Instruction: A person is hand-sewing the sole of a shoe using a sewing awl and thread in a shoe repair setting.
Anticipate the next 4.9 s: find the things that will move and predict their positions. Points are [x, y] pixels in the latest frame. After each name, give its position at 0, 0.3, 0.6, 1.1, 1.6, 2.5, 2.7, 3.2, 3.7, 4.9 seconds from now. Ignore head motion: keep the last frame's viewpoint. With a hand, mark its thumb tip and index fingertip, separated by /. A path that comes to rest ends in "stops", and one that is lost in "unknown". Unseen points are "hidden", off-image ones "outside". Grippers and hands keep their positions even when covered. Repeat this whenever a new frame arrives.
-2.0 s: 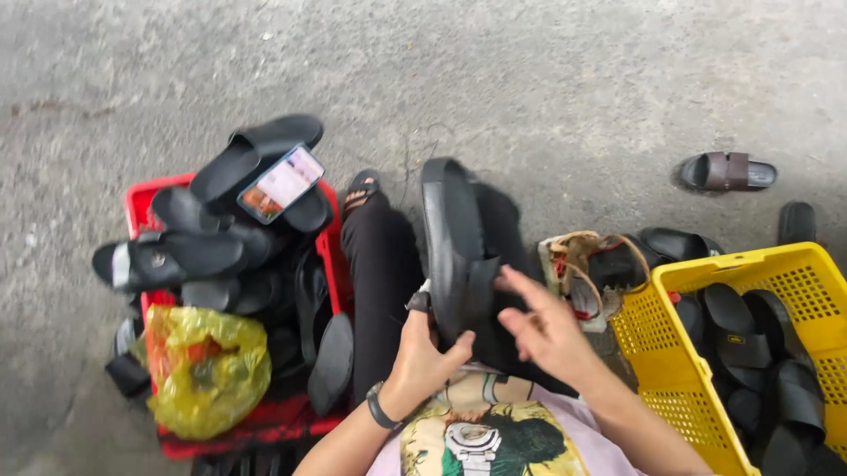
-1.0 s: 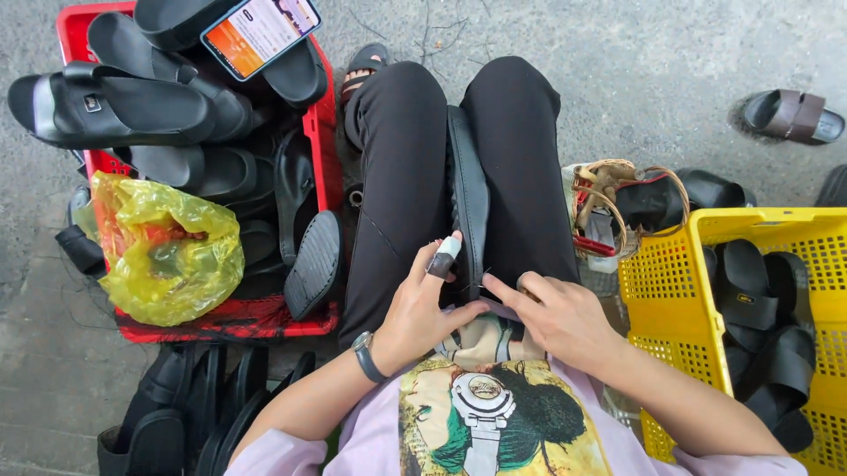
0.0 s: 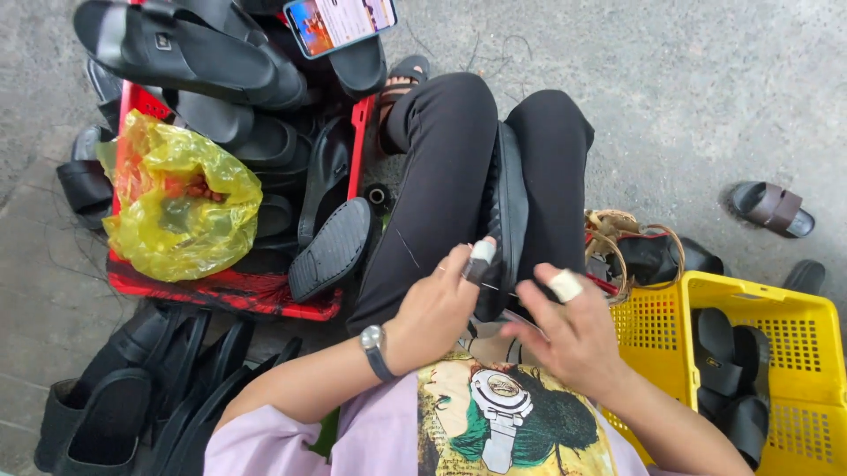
wooden-handled sewing awl: [532, 296] [529, 312] [567, 328] [523, 297] [536, 302] [561, 313] [553, 296] [539, 292] [529, 299] [534, 293]
black sewing thread: [410, 255] [424, 273] [435, 301] hidden hidden [460, 257] [450, 244] [433, 233] hidden [403, 283]
left hand: [475, 287]/[481, 252] [494, 324]/[504, 281] [526, 410]/[547, 374] [471, 297]/[465, 273] [435, 279]/[437, 273] [398, 218]/[390, 191] [409, 283]/[414, 268] [504, 299]/[502, 249] [497, 318]/[488, 307] [502, 303]/[496, 293]
right hand: [508, 323]/[521, 282] [517, 325]/[514, 316] [593, 296]/[592, 300] [524, 311]/[523, 296] [775, 287]/[768, 275] [567, 320]/[542, 296] [555, 305]/[524, 281] [544, 309]/[518, 281] [522, 306]/[527, 292] [525, 305]/[521, 287]

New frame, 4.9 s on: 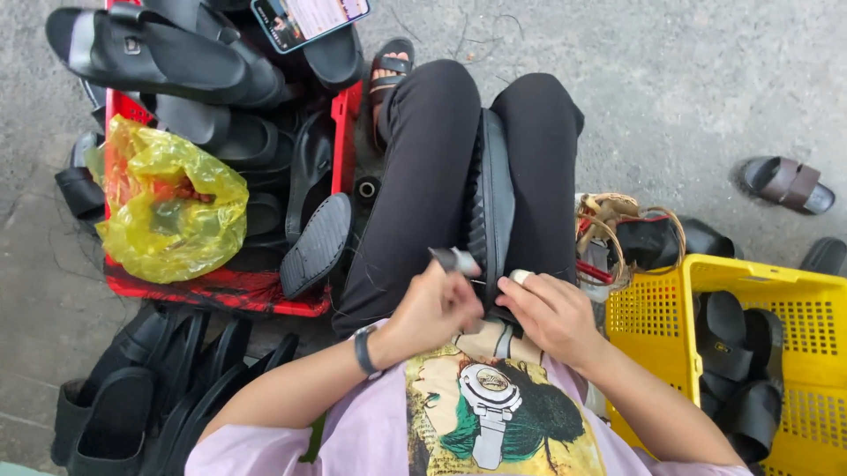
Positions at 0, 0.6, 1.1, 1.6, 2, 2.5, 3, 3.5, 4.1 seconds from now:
wooden-handled sewing awl: [513, 287] [502, 285] [530, 288] [510, 284] [514, 290] [541, 323] [569, 329] [561, 334] [552, 341]
black sewing thread: [377, 282] [387, 270] [393, 266] [388, 274] [384, 281] [415, 269] [428, 276] [549, 300] hidden
left hand: [479, 299]/[472, 288] [474, 283]/[470, 275] [475, 306]/[474, 285] [465, 309]/[445, 297] [473, 298]/[469, 274] [497, 302]/[474, 318] [513, 333]/[500, 342] [508, 271]/[517, 222] [476, 322]/[447, 317]
right hand: [506, 299]/[500, 282] [508, 295]/[484, 276] [522, 298]/[509, 279] [509, 294]/[482, 270] [510, 298]/[504, 278] [548, 334]/[523, 300] [535, 329]/[527, 313] [715, 298]/[705, 291] [528, 332]/[520, 294]

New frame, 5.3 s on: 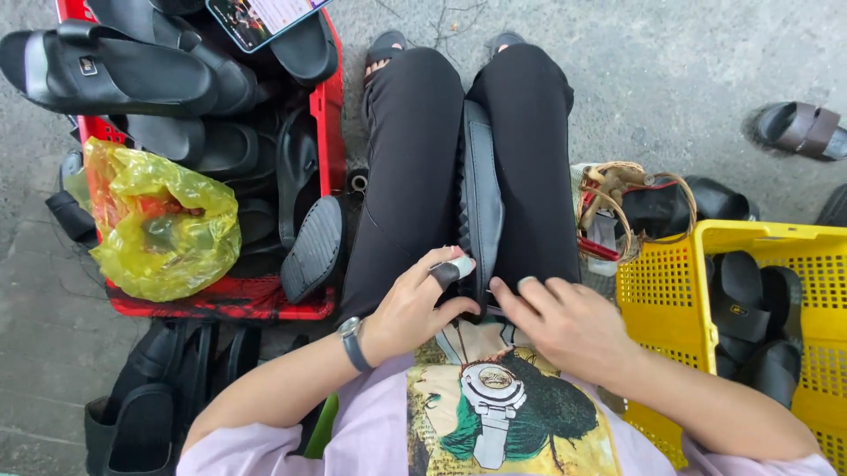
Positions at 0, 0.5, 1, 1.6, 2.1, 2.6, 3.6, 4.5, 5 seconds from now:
black slide sandal: [482, 205] [476, 200] [476, 200] [479, 208] [483, 178] [480, 192] [479, 184] stops
wooden-handled sewing awl: [512, 294] [511, 296] hidden hidden [529, 297] [529, 277] [586, 274] [550, 312] [528, 264]
black sewing thread: [377, 231] [383, 255] [389, 277] [525, 293] [529, 184] [519, 210] [387, 269] [420, 246] [442, 230]
left hand: [478, 298]/[468, 254] [471, 330]/[478, 315] [497, 305]/[481, 304] [481, 319]/[440, 302] [454, 152]/[466, 205] [474, 288]/[461, 237] [501, 290]/[495, 270] [464, 265]/[468, 292] [409, 159]/[387, 166]
right hand: [526, 306]/[498, 285] [513, 302]/[504, 279] [578, 313]/[537, 291] [714, 288]/[693, 271] [511, 293]/[495, 289] [530, 286]/[496, 269] [585, 301]/[545, 276] [529, 312]/[513, 301] [530, 276]/[497, 257]

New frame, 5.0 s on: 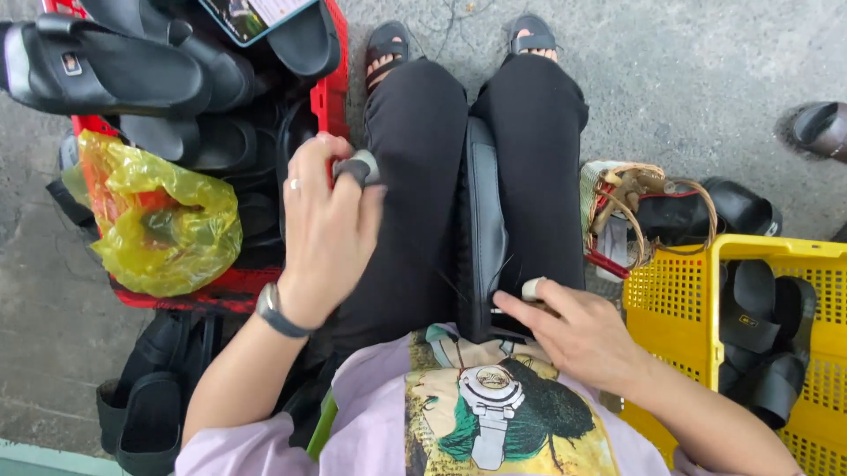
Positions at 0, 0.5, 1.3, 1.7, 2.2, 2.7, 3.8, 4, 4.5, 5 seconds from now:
wooden-handled sewing awl: [532, 309] [511, 304] [582, 323] [569, 332] [552, 343] [535, 303] [593, 296] [545, 317] hidden hidden
black sewing thread: [443, 278] [372, 244] [394, 286] [531, 312] [549, 283] [439, 276] [519, 297] [389, 286] [390, 290] [528, 289]
left hand: [411, 202]/[388, 207] [484, 321]/[468, 274] [500, 322]/[495, 309] [482, 351]/[447, 354] [459, 287]/[487, 309] [374, 204]/[372, 187] [490, 309]/[478, 301] [489, 319]/[465, 332] [499, 339]/[463, 339] [496, 346]/[459, 348]
right hand: [533, 321]/[500, 299] [518, 324]/[496, 303] [590, 342]/[550, 318] [720, 289]/[736, 283] [531, 339]/[514, 330] [536, 308]/[499, 292] [579, 325]/[543, 307] [551, 330]/[528, 316] [634, 307]/[650, 308] [578, 306]/[563, 303]

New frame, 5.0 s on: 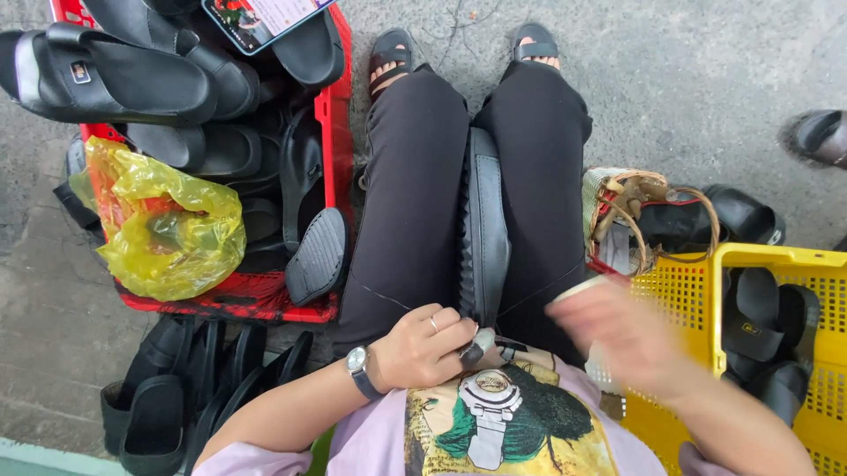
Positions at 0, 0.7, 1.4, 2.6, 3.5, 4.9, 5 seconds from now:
wooden-handled sewing awl: hidden hidden [523, 322] [513, 307] [509, 303] [541, 319] [521, 306]
black sewing thread: [527, 297] [522, 302] [443, 266] [362, 307] [452, 351] [439, 256] [438, 248]
left hand: [494, 353]/[458, 355] [486, 353]/[465, 315] [423, 184]/[425, 214] [450, 362]/[465, 353] [470, 317]/[459, 290] [448, 159]/[467, 197] [419, 168]/[421, 197]
right hand: [577, 315]/[562, 312] [761, 252]/[741, 233] [521, 321]/[500, 307] [530, 328]/[505, 302] [508, 324]/[495, 299] [515, 305]/[502, 301] [518, 310]/[504, 292]

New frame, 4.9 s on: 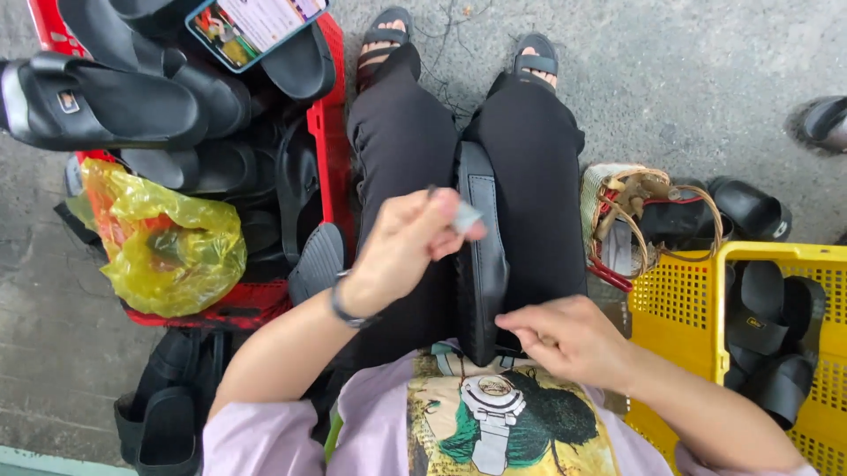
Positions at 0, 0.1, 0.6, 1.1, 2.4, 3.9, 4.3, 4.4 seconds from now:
black slide sandal: [482, 253] [482, 253] [486, 256] [478, 248] [478, 248] [472, 235] stops
wooden-handled sewing awl: [540, 342] [521, 328] [543, 320] [521, 312] hidden [503, 292] [511, 292] [544, 302]
black sewing thread: [437, 286] [435, 279] [374, 249] [373, 312] [537, 297] hidden [446, 347] [447, 345]
left hand: [443, 191]/[463, 227] [414, 200]/[417, 226] [485, 336]/[469, 282] [307, 247]/[301, 227] [493, 352]/[463, 336] [479, 306]/[448, 264] [458, 300]/[451, 284] [470, 307]/[460, 281]
right hand: [514, 329]/[501, 324] [517, 332]/[504, 314] [543, 324]/[503, 307] [514, 329]/[519, 311] [783, 266]/[737, 269] [505, 303]/[492, 285] [523, 307]/[493, 284] [555, 307]/[522, 288]

